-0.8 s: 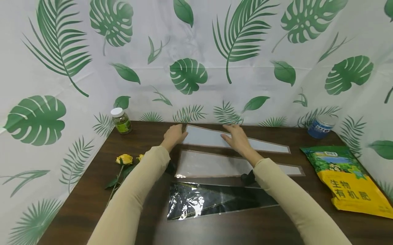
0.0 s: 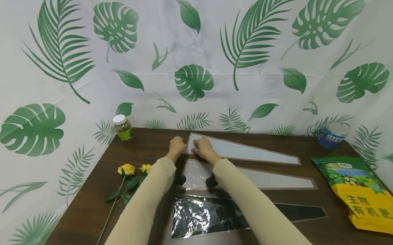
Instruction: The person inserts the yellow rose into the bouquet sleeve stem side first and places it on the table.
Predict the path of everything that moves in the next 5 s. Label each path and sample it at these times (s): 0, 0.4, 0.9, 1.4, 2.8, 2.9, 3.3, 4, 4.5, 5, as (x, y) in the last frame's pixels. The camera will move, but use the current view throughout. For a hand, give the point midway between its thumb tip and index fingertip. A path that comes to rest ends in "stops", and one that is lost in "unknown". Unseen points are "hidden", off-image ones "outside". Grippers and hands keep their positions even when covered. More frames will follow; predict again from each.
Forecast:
white bouquet sleeve: (236, 151) (237, 150) (241, 149) (243, 147) (243, 145) (243, 145) (250, 152) (252, 150) stops
left hand: (186, 143) (190, 145) (196, 145) (198, 144) (196, 143) (196, 142) (200, 139) (169, 164) (151, 185) (152, 185)
right hand: (194, 145) (195, 146) (199, 139) (203, 141) (214, 139) (214, 138) stops

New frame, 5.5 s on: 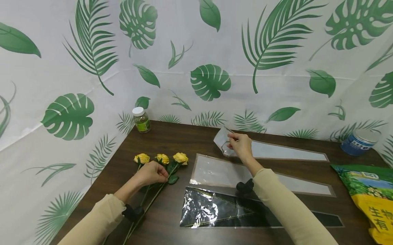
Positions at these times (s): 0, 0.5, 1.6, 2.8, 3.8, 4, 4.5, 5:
yellow rose: (168, 178) (181, 166) (193, 143) (204, 139) (196, 124) (197, 125) (199, 126) (196, 123)
left hand: (169, 180) (183, 161) (193, 139) (203, 133) (196, 121) stops

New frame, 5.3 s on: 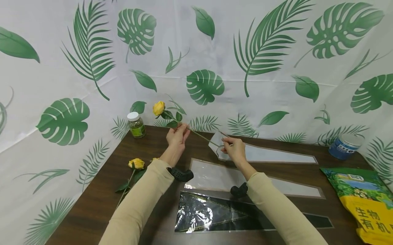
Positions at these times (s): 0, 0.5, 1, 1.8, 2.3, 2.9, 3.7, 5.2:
yellow rose: (185, 127) (187, 129) (186, 128) (197, 139) (200, 140) (204, 140) (206, 140) (209, 144)
left hand: (187, 124) (188, 125) (186, 123) (198, 136) (203, 138) (204, 136) (210, 139) (208, 142)
right hand: (225, 140) (224, 140) (223, 140) (218, 140) stops

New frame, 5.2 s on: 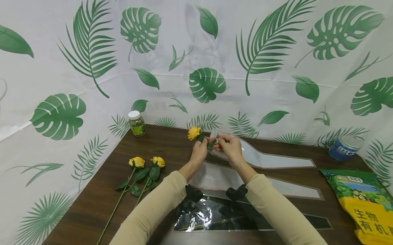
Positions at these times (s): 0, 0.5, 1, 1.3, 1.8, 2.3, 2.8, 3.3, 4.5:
yellow rose: (210, 142) (209, 143) (210, 143) (210, 141) (210, 141) (212, 141) (214, 141) (215, 141) (222, 142)
left hand: (209, 139) (206, 139) (208, 141) (207, 139) (198, 131) (203, 135) (206, 137) (208, 135) (215, 138)

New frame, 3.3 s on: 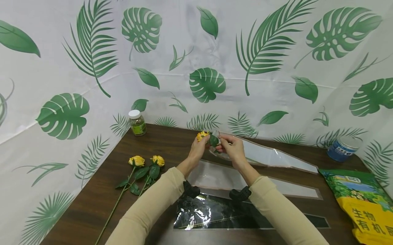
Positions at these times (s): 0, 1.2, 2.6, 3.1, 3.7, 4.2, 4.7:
white bouquet sleeve: (260, 154) (262, 153) (264, 160) (269, 165) (271, 167) (270, 167) (271, 164)
yellow rose: (214, 141) (222, 141) (225, 146) (229, 149) (230, 150) (232, 151) (234, 150)
left hand: (208, 135) (215, 137) (221, 141) (217, 138) (216, 140) (218, 142) (218, 143)
right hand: (222, 138) (225, 134) (223, 134) (237, 146) (242, 153) (244, 155) (245, 153)

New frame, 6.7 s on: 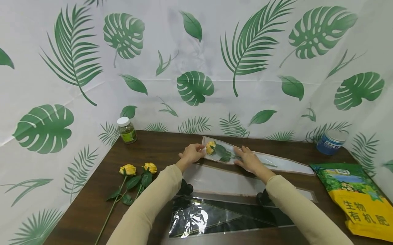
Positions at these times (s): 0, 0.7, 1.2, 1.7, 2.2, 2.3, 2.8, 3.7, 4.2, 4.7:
left hand: (206, 150) (211, 148) (208, 150) (204, 152) (204, 153) (204, 153) (203, 153) (178, 170) (178, 174) (188, 173)
right hand: (236, 154) (237, 154) (238, 154) (239, 155) (239, 155) (239, 155) (241, 155) (203, 170) (192, 173) (191, 170)

